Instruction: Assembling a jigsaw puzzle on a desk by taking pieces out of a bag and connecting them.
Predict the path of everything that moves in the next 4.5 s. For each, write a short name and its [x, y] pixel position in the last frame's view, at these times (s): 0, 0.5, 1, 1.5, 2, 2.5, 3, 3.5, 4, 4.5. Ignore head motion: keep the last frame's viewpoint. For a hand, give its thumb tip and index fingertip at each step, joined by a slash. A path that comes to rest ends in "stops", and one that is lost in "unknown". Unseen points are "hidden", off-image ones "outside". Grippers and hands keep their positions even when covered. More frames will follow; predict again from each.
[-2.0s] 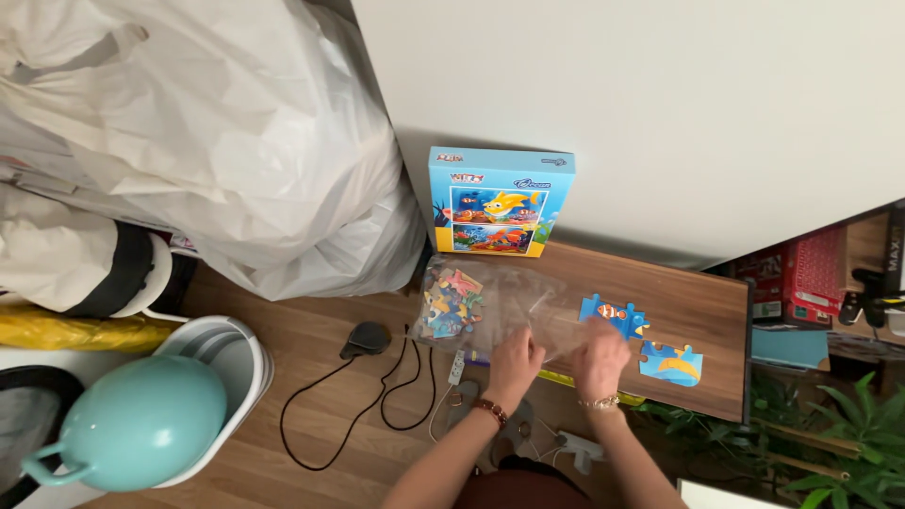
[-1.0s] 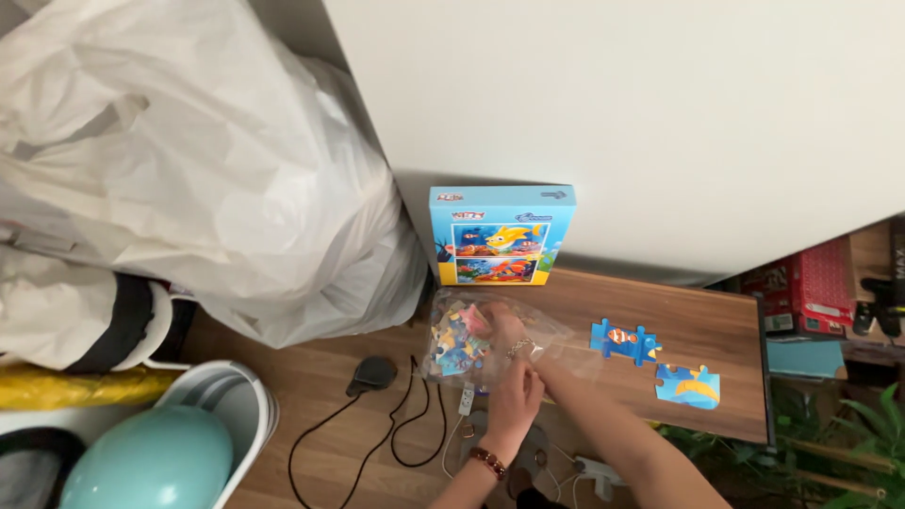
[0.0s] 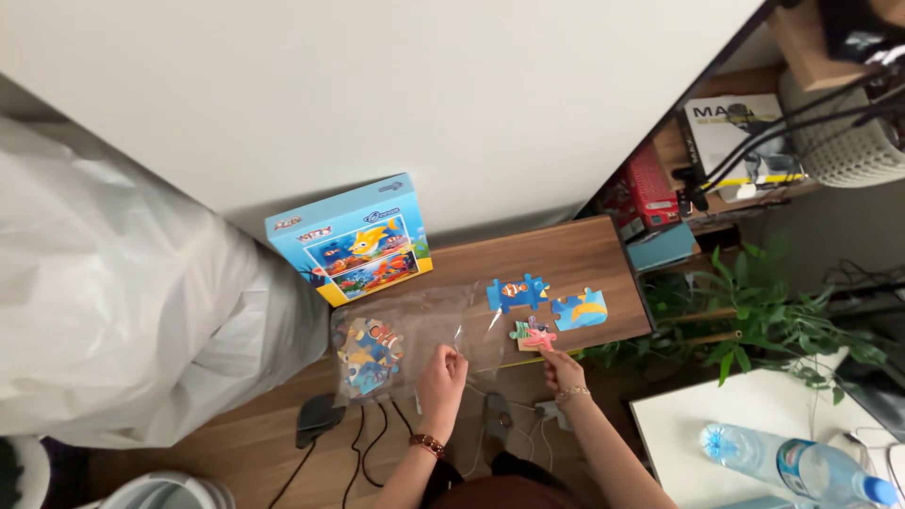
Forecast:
pink starfish puzzle piece: [533, 335] [560, 326] stops
orange clownfish puzzle piece: [380, 334] [380, 334] [380, 334] [380, 334] [380, 334] [380, 334] [380, 334] [380, 334] [396, 333] [417, 338]
left hand: [461, 355]/[454, 358] [524, 369]/[521, 361] [555, 381]/[546, 334] [570, 373]/[555, 327] [565, 380]/[550, 338] [473, 363]/[464, 348] [483, 365]/[479, 361] [466, 350]/[458, 344] [458, 357]/[453, 359] [451, 356]/[445, 355]
right hand: [543, 348]/[546, 353] [566, 338]/[568, 343] [571, 343]/[586, 312] [580, 345]/[595, 315] [574, 352]/[589, 325] [482, 366]/[474, 348] [487, 358]/[484, 349] [481, 328]/[473, 326] [408, 342]/[417, 331] [436, 340]/[438, 334]

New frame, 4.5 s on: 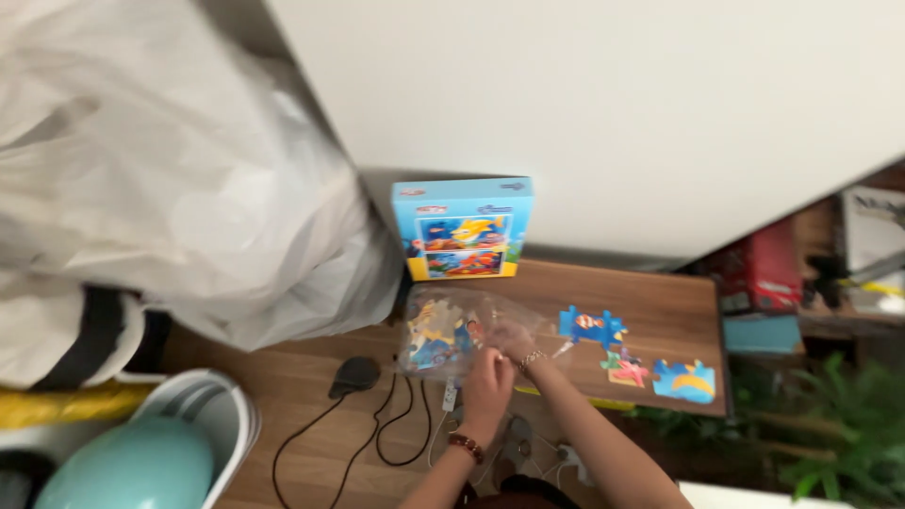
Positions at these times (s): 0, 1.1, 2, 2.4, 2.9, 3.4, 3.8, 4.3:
orange clownfish puzzle piece: [474, 332] [664, 370] [667, 373] [666, 373] [670, 371] [675, 347] [665, 339] [652, 335]
left hand: [507, 360]/[500, 358] [630, 378]/[628, 372] [629, 368]/[631, 372] [624, 365]/[627, 369] [626, 367]/[630, 372] [605, 397]/[614, 378] [600, 396]/[611, 375] [596, 394]/[611, 374]
right hand: [486, 341]/[488, 335] [659, 388]/[654, 383] [664, 368]/[661, 358] [658, 371]/[655, 362] [657, 377]/[657, 367] [671, 352]/[670, 346] [659, 345]/[658, 340] [649, 340]/[650, 334]

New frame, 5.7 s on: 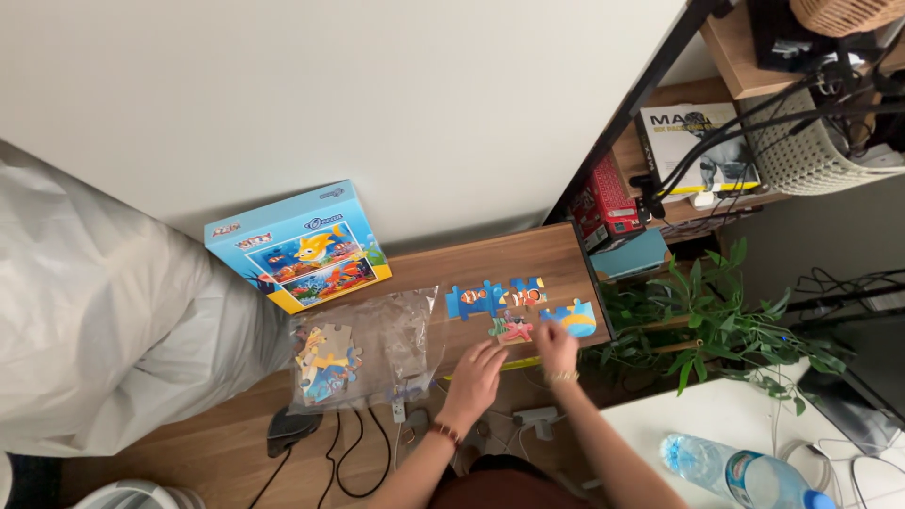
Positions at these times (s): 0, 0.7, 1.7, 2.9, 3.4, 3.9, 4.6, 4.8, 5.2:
light blue and yellow puzzle piece: hidden hidden hidden [469, 328] [540, 338] [545, 344] [533, 336] stops
left hand: [496, 371]/[504, 349] [440, 376]/[440, 369] [407, 360]/[397, 342] [410, 347]/[392, 324] [469, 366]/[470, 339] [504, 384]/[507, 341] [496, 395]/[492, 348] stops
right hand: [541, 323]/[539, 329] [432, 376]/[423, 353] [403, 345]/[386, 324] [486, 345]/[484, 340] [548, 351]/[544, 352] [550, 355]/[549, 360] [540, 348]/[537, 350] stops

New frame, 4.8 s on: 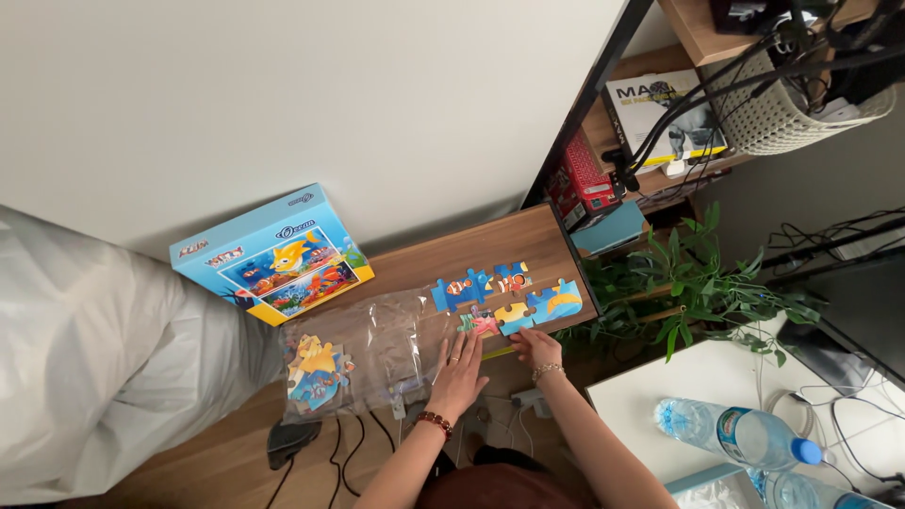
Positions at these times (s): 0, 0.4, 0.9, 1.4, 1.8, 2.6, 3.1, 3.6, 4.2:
clear plastic bag of puzzle pieces: [356, 358] [356, 358] [356, 358] [356, 358] [356, 358] [356, 358] [356, 358] [356, 358] [377, 351]
light blue and yellow puzzle piece: [513, 318] [513, 316] [513, 316] [555, 245] [542, 235] [545, 236] [536, 231] stops
left hand: [485, 380]/[477, 336] [484, 377]/[477, 337] [484, 376]/[479, 337] [487, 376]/[482, 335] [488, 378]/[481, 337] [487, 373]/[480, 332] [485, 378]/[479, 336] [491, 377]/[481, 338] [436, 363]/[426, 332]
right hand: [522, 328]/[520, 331] [520, 326]/[519, 331] [521, 325]/[521, 330] [568, 244]/[569, 238] [552, 230]/[546, 225] [557, 232]/[554, 226] [548, 237]/[546, 229] [547, 267]/[538, 248] [476, 335]/[468, 329]

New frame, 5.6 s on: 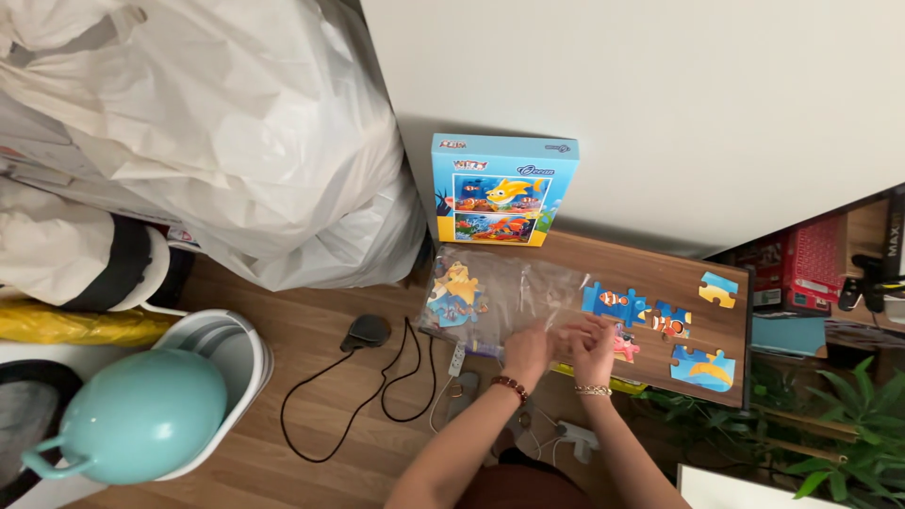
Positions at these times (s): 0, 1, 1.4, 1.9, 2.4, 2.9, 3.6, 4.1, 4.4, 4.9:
clear plastic bag of puzzle pieces: [502, 305] [492, 295] [490, 297] [488, 298] [484, 297] [490, 292] stops
yellow puzzle piece: [458, 284] [455, 278] [500, 301] [633, 335] [705, 321] [690, 311] [687, 297] [696, 296] [699, 295] [713, 290]
left hand: [550, 337]/[540, 331] [532, 329]/[528, 331] [528, 328]/[523, 324] [543, 332]/[535, 318] [567, 350]/[562, 339] [570, 355]/[569, 344] [576, 352]/[575, 345] stops
right hand: [573, 334]/[587, 317] [465, 302]/[474, 276] [521, 307]/[521, 303] [645, 347]/[643, 348] [704, 336]/[715, 328] [699, 315]/[703, 309] [691, 305]/[709, 311] [699, 302]/[721, 312] [703, 302]/[724, 312] [681, 312]/[696, 297]

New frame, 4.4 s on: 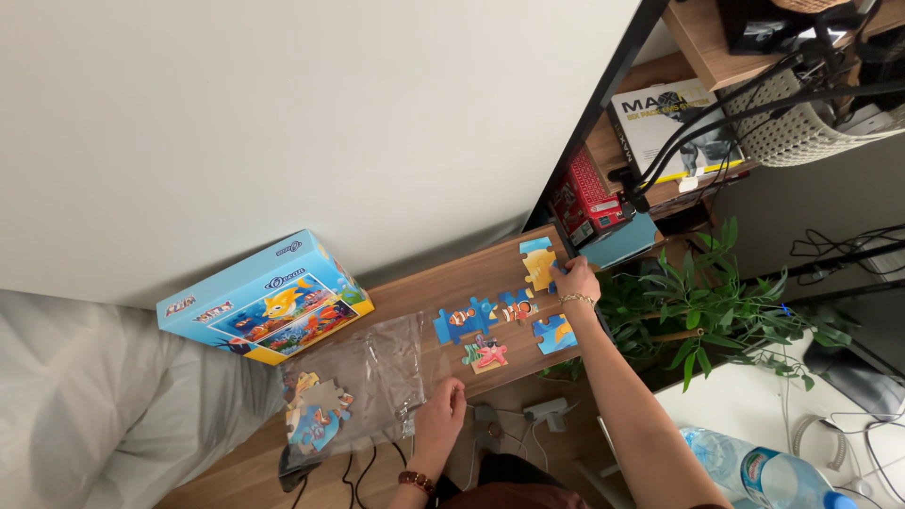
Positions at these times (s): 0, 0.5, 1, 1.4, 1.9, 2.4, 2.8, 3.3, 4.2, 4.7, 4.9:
clear plastic bag of puzzle pieces: [355, 389] [355, 389] [355, 389] [359, 388] [354, 396] [361, 398] [362, 397] [365, 398] [348, 407] [338, 409] [345, 408]
left hand: [460, 393]/[459, 387] [461, 393]/[459, 389] [455, 389]/[449, 389] [448, 370]/[435, 372] [436, 385]/[427, 377] [430, 388]/[410, 381] [432, 386]/[415, 385] [427, 384]/[421, 386] [410, 397]/[408, 397] [403, 405]/[400, 401] [402, 406]/[400, 402]
right hand: [551, 269]/[571, 267] [533, 293]/[536, 274] [530, 295]/[539, 270] [462, 376]/[459, 366] [434, 379]/[430, 371] [448, 378]/[443, 373] [452, 374]/[451, 356] [451, 375]/[448, 362] [375, 381]/[363, 358] [360, 401]/[360, 376] [362, 402]/[370, 372]

